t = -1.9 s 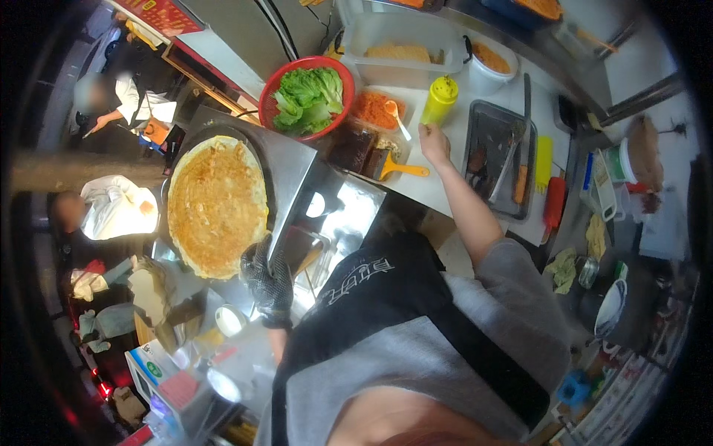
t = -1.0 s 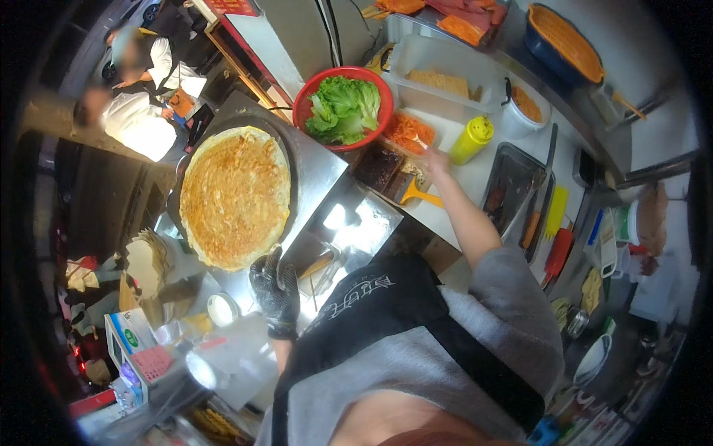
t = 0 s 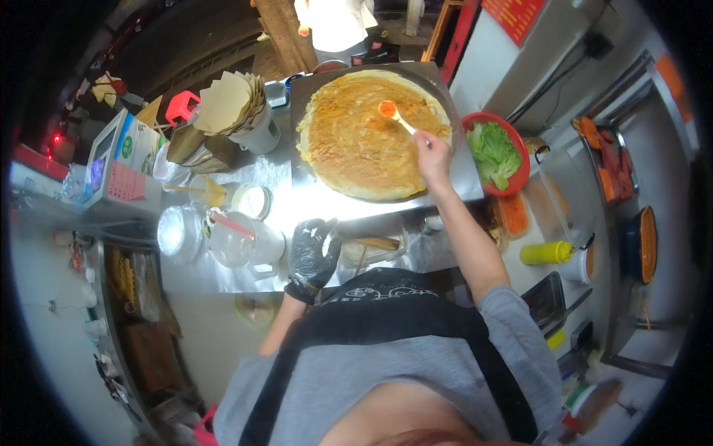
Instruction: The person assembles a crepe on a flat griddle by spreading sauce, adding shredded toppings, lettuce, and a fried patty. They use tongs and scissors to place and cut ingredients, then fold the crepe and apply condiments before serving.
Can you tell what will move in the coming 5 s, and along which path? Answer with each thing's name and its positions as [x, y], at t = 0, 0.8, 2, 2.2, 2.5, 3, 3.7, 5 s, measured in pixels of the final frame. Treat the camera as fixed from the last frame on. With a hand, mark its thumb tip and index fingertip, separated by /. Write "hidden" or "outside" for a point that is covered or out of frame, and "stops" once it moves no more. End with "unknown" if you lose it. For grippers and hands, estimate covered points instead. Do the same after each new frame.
small white plastic spoon: [403, 123] [382, 148] [529, 218] [519, 230] stops
metal tongs: [533, 324] [533, 324] [533, 324] [533, 324] [533, 324] [534, 323] [596, 283] [444, 194]
orange colander nested in a blue bowl: [641, 245] [641, 245] [641, 245] [641, 245] [641, 245] [653, 251] [599, 236] [409, 150]
left hand: [340, 241]/[336, 220] [334, 233]/[335, 213] [342, 238]/[347, 219] [398, 239]/[405, 221] [515, 262]/[526, 248] [642, 225]/[637, 235] [560, 227]/[565, 213] [377, 189]/[378, 173]
right hand: [415, 133]/[415, 134] [397, 163]/[399, 157] [526, 227]/[521, 226] [521, 232]/[519, 231] [530, 304]/[540, 308] [521, 330]/[521, 335] [585, 328]/[594, 314] [482, 218]/[477, 198]

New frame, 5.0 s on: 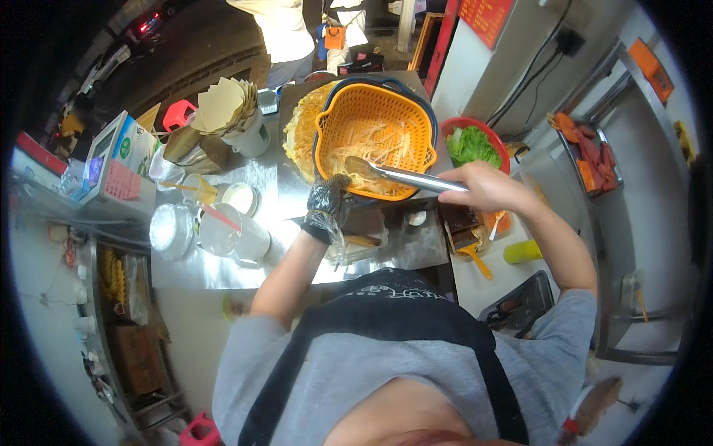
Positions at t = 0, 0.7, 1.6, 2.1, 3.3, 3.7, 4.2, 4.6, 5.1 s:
metal tongs: [405, 176] [403, 142] [373, 146] [396, 136] [340, 189] [357, 186] [386, 130] [394, 120] [479, 169]
orange colander nested in a blue bowl: [374, 139] [339, 126] [257, 151] [251, 156] [278, 155] [290, 159] [266, 157] [267, 157] [435, 134]
left hand: [346, 178]/[348, 165] [324, 161]/[324, 149] [258, 198]/[254, 184] [251, 205]/[246, 186] [275, 204]/[262, 190] [280, 205]/[272, 192] [262, 200]/[257, 189] [261, 199]/[260, 186] [380, 159]/[393, 155]
right hand: [444, 199]/[440, 182] [436, 155]/[422, 165] [396, 171]/[402, 157] [416, 165]/[419, 148] [378, 208]/[381, 191] [397, 201]/[391, 187] [409, 163]/[410, 153] [419, 159]/[418, 150] [498, 224]/[512, 192]

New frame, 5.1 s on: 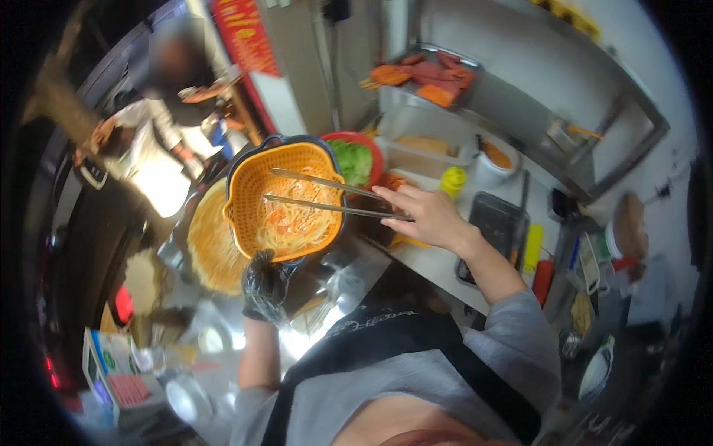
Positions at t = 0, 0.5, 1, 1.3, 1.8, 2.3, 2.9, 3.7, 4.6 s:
metal tongs: [340, 196] [558, 154] [543, 156] [540, 169] [518, 157] [450, 166] [343, 249] [331, 205] [284, 214]
orange colander nested in a blue bowl: [286, 201] [511, 111] [528, 103] stops
split pink sausage: hidden [416, 61] [416, 61] [410, 59] [427, 44] [405, 115] [286, 247] [270, 305] [274, 238]
left hand: [268, 250]/[277, 234] [490, 111]/[492, 113] [440, 77]/[440, 71] [407, 67]/[400, 60] [437, 53]/[435, 54] [391, 118]/[399, 124] [296, 256]/[282, 250] [276, 311]/[275, 305] [275, 250]/[274, 230]
right hand: [389, 224]/[381, 190] [553, 187]/[549, 180] [544, 195]/[538, 190] [543, 197]/[533, 185] [525, 193]/[516, 195] [474, 201]/[463, 194] [385, 268]/[374, 258] [353, 219]/[352, 215] [300, 209]/[309, 214]

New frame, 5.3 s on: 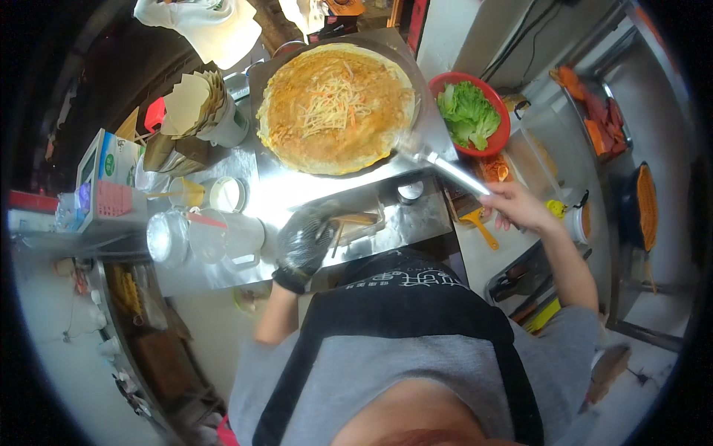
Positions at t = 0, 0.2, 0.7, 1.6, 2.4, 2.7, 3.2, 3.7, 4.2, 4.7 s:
metal tongs: [451, 169] [450, 147] [461, 141] [484, 133] [510, 139] [522, 128] [472, 110] [470, 119] [437, 132] [434, 142]
green lettuce leaf: hidden hidden hidden [461, 125] [480, 109] [477, 106] [393, 119] [367, 130] [369, 127] [373, 145]
left hand: [341, 221]/[341, 205] [313, 221]/[311, 208] [304, 202]/[311, 182] [413, 173]/[413, 158] [400, 179]/[400, 165] [399, 171]/[397, 157] [363, 82]/[367, 89] [363, 129]/[366, 119] [377, 138]/[362, 120] [374, 134]/[369, 132]
right hand: [481, 195]/[480, 202] [469, 180]/[463, 178] [462, 175]/[472, 164] [505, 159]/[505, 147] [527, 164]/[529, 152] [542, 158]/[542, 143] [539, 134]/[523, 111] [512, 132]/[497, 104] [473, 163]/[462, 158] [470, 173]/[459, 153]

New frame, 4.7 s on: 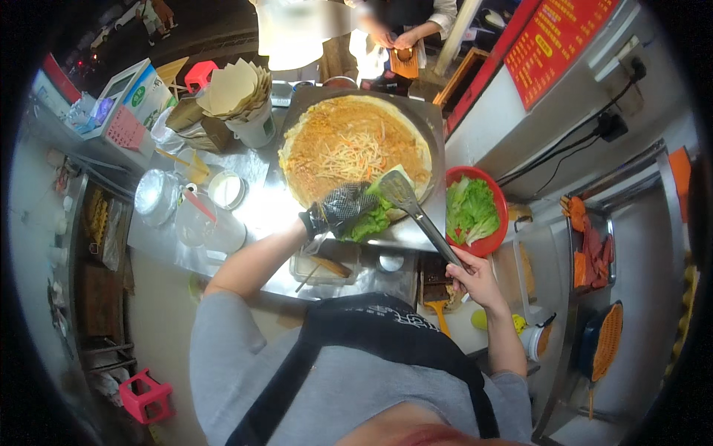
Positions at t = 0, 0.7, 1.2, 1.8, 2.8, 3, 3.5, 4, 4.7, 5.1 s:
metal tongs: [429, 229] [428, 232] [424, 217] [422, 207] [425, 197] [455, 224] [470, 261] [455, 244] [464, 399] [474, 389]
green lettuce leaf: [374, 210] [372, 228] [374, 204] [382, 140] [362, 157] stops
grilled red sausage: hidden hidden hidden hidden hidden hidden hidden [337, 72] [294, 87] [349, 132]
left hand: [379, 201]/[375, 197] [383, 211]/[384, 217] [365, 208]/[367, 203] [350, 150]/[368, 142] [330, 136]/[335, 114] [305, 102]/[308, 89] [315, 79]/[316, 75] [326, 79]/[324, 68] [321, 77]/[329, 70] [338, 162]/[353, 147]
right hand: [449, 268]/[447, 246] [451, 270]/[444, 252] [441, 258]/[437, 241] [437, 230]/[427, 240] [430, 234]/[423, 240] [450, 259]/[444, 260] [440, 291]/[439, 288] [429, 269]/[429, 269] [426, 400]/[428, 410] [448, 378]/[455, 379]

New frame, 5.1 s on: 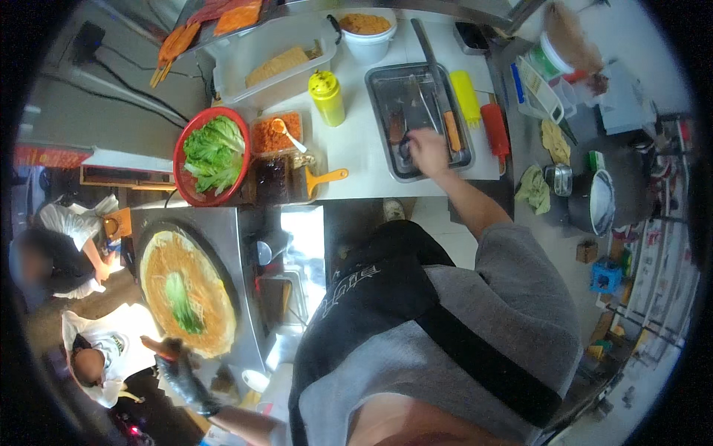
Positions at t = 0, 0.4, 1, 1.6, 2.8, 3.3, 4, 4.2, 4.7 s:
metal tongs: [429, 109] [426, 113] [439, 119] [227, 249] [226, 278] [231, 284] outside [382, 2] [428, 116]
split pink sausage: hidden hidden hidden hidden [208, 289] [210, 282] outside hidden hidden
grilled red sausage: [159, 348] [246, 311] [227, 334] [220, 334] [183, 309] [184, 309] [241, 295] [246, 296] [292, 240]
left hand: [182, 350]/[169, 338] [273, 304]/[264, 295] [241, 325]/[233, 324] [230, 330]/[222, 327] [195, 302]/[193, 305] [197, 304]/[196, 309] [255, 303]/[241, 291] [262, 302]/[256, 295] [307, 252]/[298, 239]
right hand: [412, 145]/[413, 135] [430, 140]/[433, 128] [445, 139]/[451, 132] [257, 242]/[256, 238] [254, 262]/[255, 262] [261, 269]/[261, 269] [273, 2]/outside [380, 21]/outside [431, 143]/[442, 127]

